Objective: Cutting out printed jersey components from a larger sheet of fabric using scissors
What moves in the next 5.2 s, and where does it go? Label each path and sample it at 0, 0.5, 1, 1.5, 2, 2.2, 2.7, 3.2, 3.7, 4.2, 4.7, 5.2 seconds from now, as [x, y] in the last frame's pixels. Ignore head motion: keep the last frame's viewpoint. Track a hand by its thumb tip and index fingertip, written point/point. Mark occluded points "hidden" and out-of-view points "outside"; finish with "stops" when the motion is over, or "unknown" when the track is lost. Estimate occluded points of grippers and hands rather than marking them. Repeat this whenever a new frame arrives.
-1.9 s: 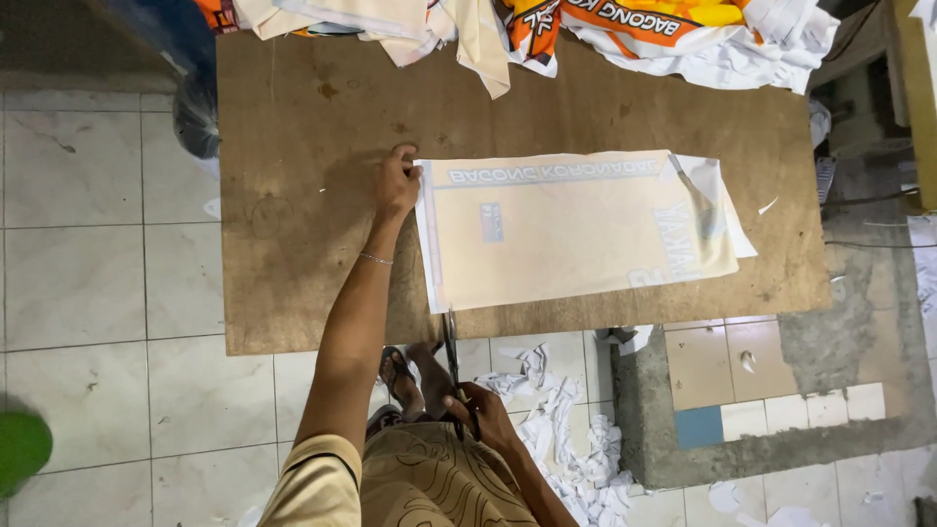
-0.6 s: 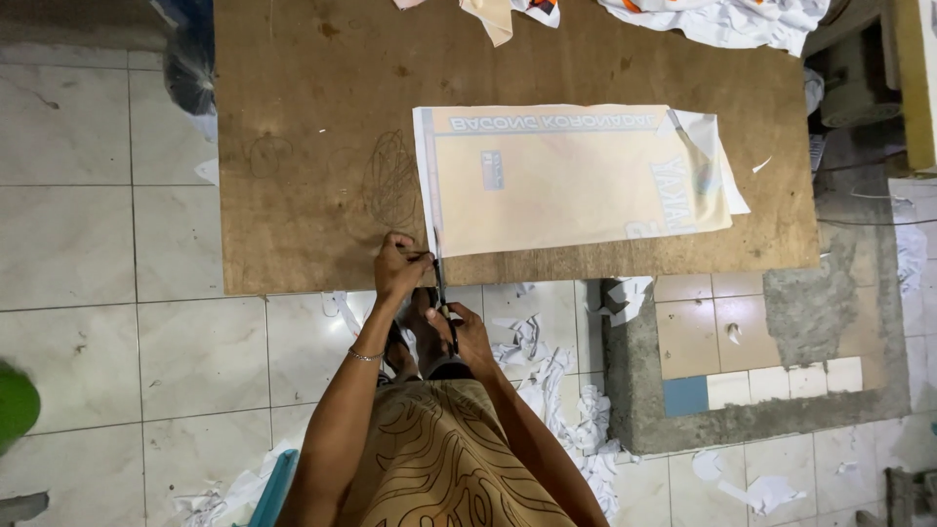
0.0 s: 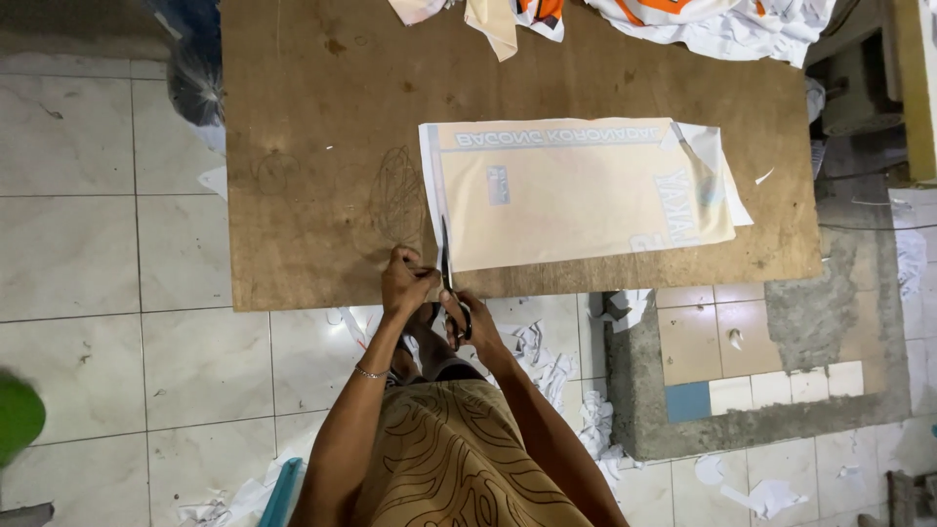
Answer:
black-handled tailor's scissors: [449, 278] [447, 254] [443, 233] [442, 204] [439, 179] [440, 177] [463, 180] [668, 227] [720, 214] [754, 257] [738, 241] [721, 243]
folded cream jersey front panel: [580, 192] [580, 192] [580, 192] [580, 192] [580, 192] [580, 192] [580, 192] [555, 185] [529, 199] [569, 192] [590, 182] outside
long thin white fabric strip: hidden hidden hidden hidden hidden [431, 213] [431, 245] [406, 263] [333, 270] [347, 238] stops
left hand: [433, 274]/[414, 258] [433, 273]/[416, 261] [440, 277]/[416, 261] [438, 276]/[417, 262] [437, 278]/[418, 263] [436, 278]/[418, 263] [475, 321]/[469, 310] [420, 242]/[398, 209] [383, 218]/[338, 225] [538, 169]/[523, 180] [531, 195]/[517, 194] outside
right hand: [438, 286]/[441, 302] [439, 258]/[442, 282] [430, 238]/[441, 259] [428, 211]/[439, 233] [427, 180]/[441, 207] [428, 174]/[440, 205] [476, 206]/[490, 188] [653, 251]/[660, 249] [697, 233]/[686, 225] [716, 256]/[719, 269] [695, 267]/[710, 263] [691, 278]/[705, 267]

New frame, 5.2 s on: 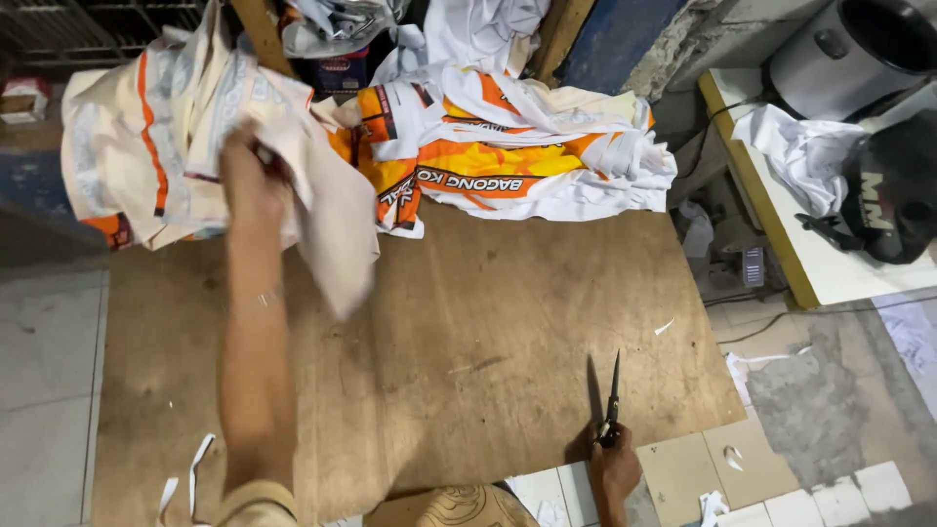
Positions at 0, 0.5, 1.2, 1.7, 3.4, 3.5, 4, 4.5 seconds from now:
black-handled tailor's scissors: [612, 407] [611, 410] [629, 386] [648, 351] stops
folded cream jersey front panel: [300, 183] [250, 148] stops
orange number 52 jersey back panel: [501, 158] [511, 155] [507, 97] [622, 174] [424, 130] [402, 217] [432, 238] [429, 309]
left hand: [258, 126]/[255, 128] [412, 160]/[414, 151] outside [753, 29]/[690, 72] unknown
right hand: [598, 443]/[613, 427] [599, 446]/[614, 426] [618, 402]/[636, 400] [526, 302]/[569, 262] [798, 201]/[802, 203] [726, 274]/[737, 258] [574, 339]/[571, 329] [601, 374]/[598, 358]

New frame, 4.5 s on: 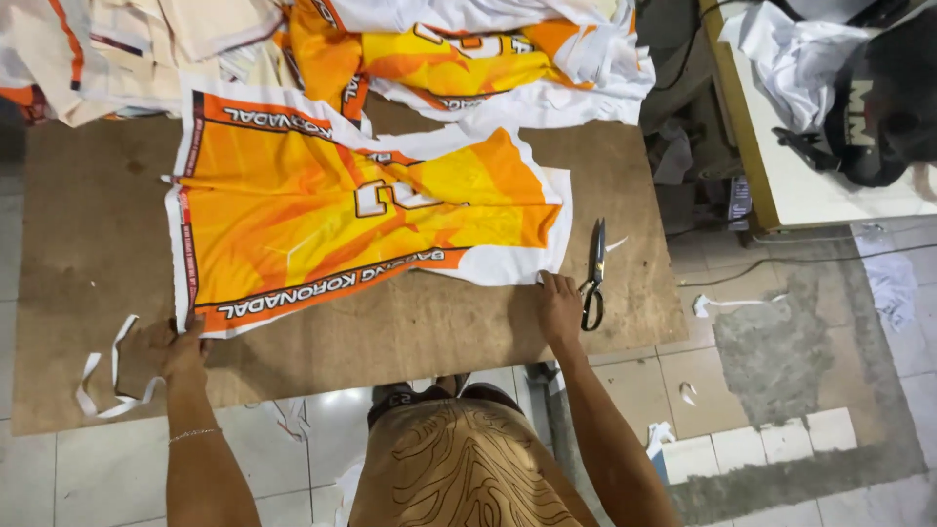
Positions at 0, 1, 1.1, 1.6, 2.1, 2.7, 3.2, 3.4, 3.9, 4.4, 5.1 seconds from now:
orange number 52 jersey back panel: [366, 208] [356, 307] [355, 321] [324, 341] [345, 301] [348, 281] [344, 270] [345, 268] [347, 266] [339, 264] [376, 277]
left hand: [202, 312]/[184, 324] [118, 466]/[110, 460] [99, 481]/[94, 475] [14, 439]/[6, 434] [110, 288]/[99, 289] [135, 251]/[133, 250] [137, 234]/[139, 222] [138, 228]/[137, 219] [157, 232]/[147, 220] [362, 273]/[346, 238] [157, 228]/[151, 224]
right hand: [544, 288]/[543, 272] [601, 430]/[601, 422] [616, 451]/[609, 443] [628, 384]/[623, 366] [563, 230]/[568, 236] [532, 184]/[532, 187] [525, 175]/[526, 170] [527, 174]/[527, 167] [528, 180]/[535, 164] [385, 291]/[388, 262] [393, 284]/[401, 252]

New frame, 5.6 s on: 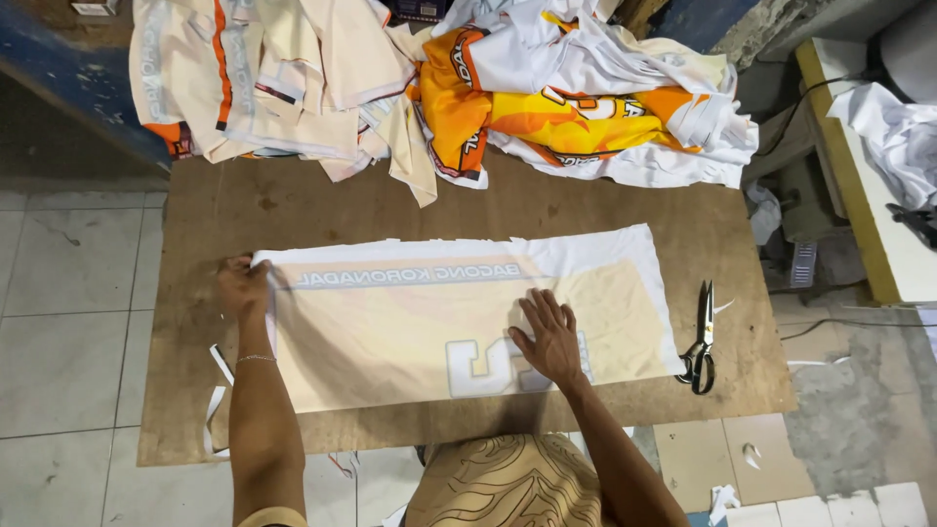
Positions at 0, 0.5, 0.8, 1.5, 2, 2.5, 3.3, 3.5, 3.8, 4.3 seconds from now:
black-handled tailor's scissors: [704, 341] [704, 341] [704, 341] [704, 341] [704, 341] [702, 336] [670, 467] [641, 441] [640, 424] [636, 420]
orange number 52 jersey back panel: [466, 319] [456, 322] [414, 318] [428, 333] [440, 324] stops
left hand: [270, 252]/[250, 250] [288, 353]/[236, 348] [259, 351]/[205, 336] [581, 366]/[582, 336] [606, 376]/[600, 345] [630, 385]/[620, 344] [618, 371]/[616, 333] stops
right hand: [508, 328]/[519, 299] [561, 334]/[590, 306] [575, 349]/[600, 327] [615, 376]/[620, 373] [637, 379]/[645, 356] [691, 360]/[695, 345] [659, 498]/[673, 479] [636, 479]/[646, 466] [631, 457]/[642, 452] [627, 449]/[637, 446]

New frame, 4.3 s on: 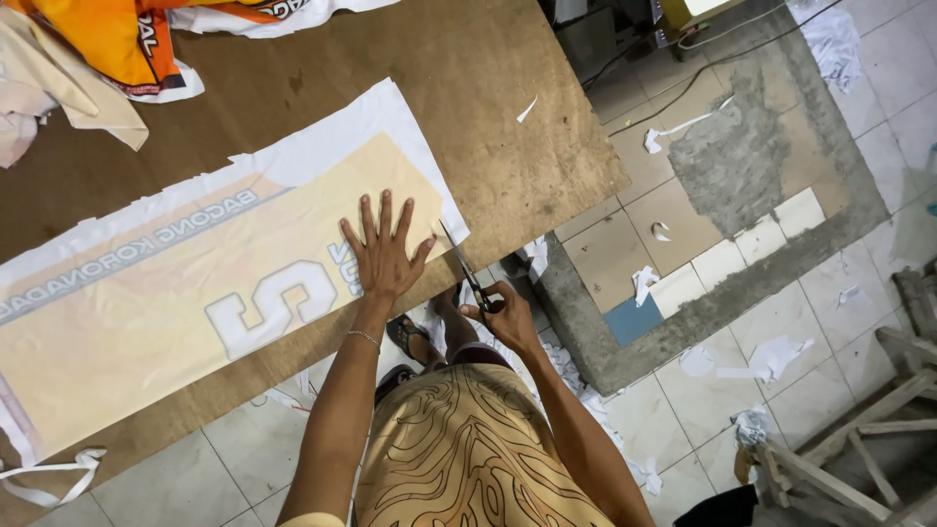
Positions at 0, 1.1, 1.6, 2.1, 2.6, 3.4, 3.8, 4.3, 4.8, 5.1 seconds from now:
black-handled tailor's scissors: [470, 274] [439, 253] [470, 251] [469, 219] [448, 195] [419, 162] [411, 150] [413, 108] [472, 106] [439, 112]
short white fabric offcut: hidden hidden hidden [445, 173] [445, 173] [445, 173] [445, 173] [411, 98] hidden hidden
left hand: [432, 240]/[410, 200] [418, 237]/[409, 200] [420, 236]/[409, 198] [428, 236]/[410, 197] [428, 236]/[409, 197] [430, 233]/[410, 195] [431, 233]/[411, 195] [443, 214]/[421, 174] [467, 186]/[445, 175] [448, 197]/[414, 192]
right hand: [461, 307]/[481, 297] [414, 275]/[436, 282] [452, 291]/[489, 275] [488, 254]/[490, 244] [477, 226]/[468, 214] [438, 196]/[443, 183] [408, 185]/[432, 171] [407, 125]/[425, 124] [483, 116]/[491, 115] [460, 121]/[453, 109]

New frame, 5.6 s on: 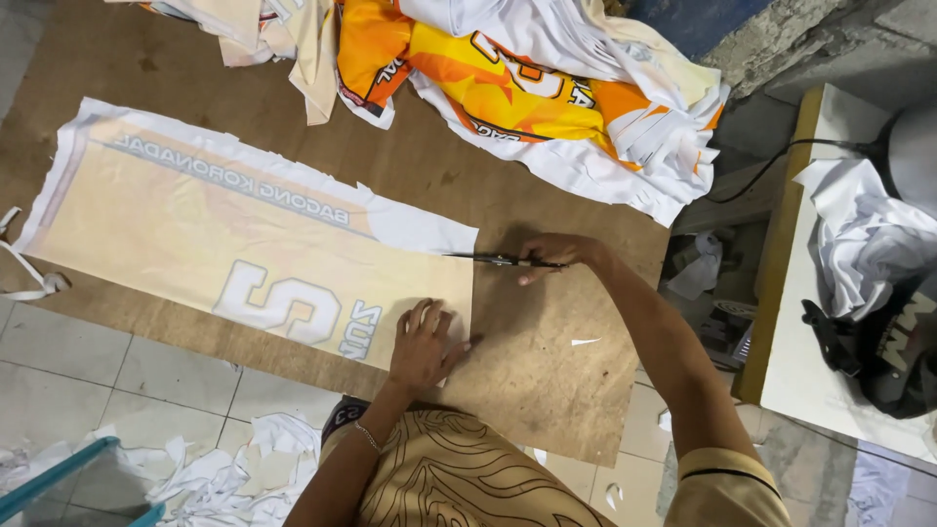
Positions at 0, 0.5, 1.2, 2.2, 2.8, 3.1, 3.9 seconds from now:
black-handled tailor's scissors: [502, 259] [489, 258] [464, 259] [425, 270] [401, 270] [396, 267] [365, 263]
left hand: [468, 344]/[449, 315] [461, 336]/[447, 303] [441, 327]/[439, 299] [387, 313]/[390, 287] [342, 305]/[353, 287] stops
right hand: [518, 284]/[523, 262] [494, 287]/[503, 259] [469, 293]/[483, 260] [420, 306]/[449, 279] [388, 303]/[424, 287] [376, 299]/[420, 283] [356, 288]/[376, 284]

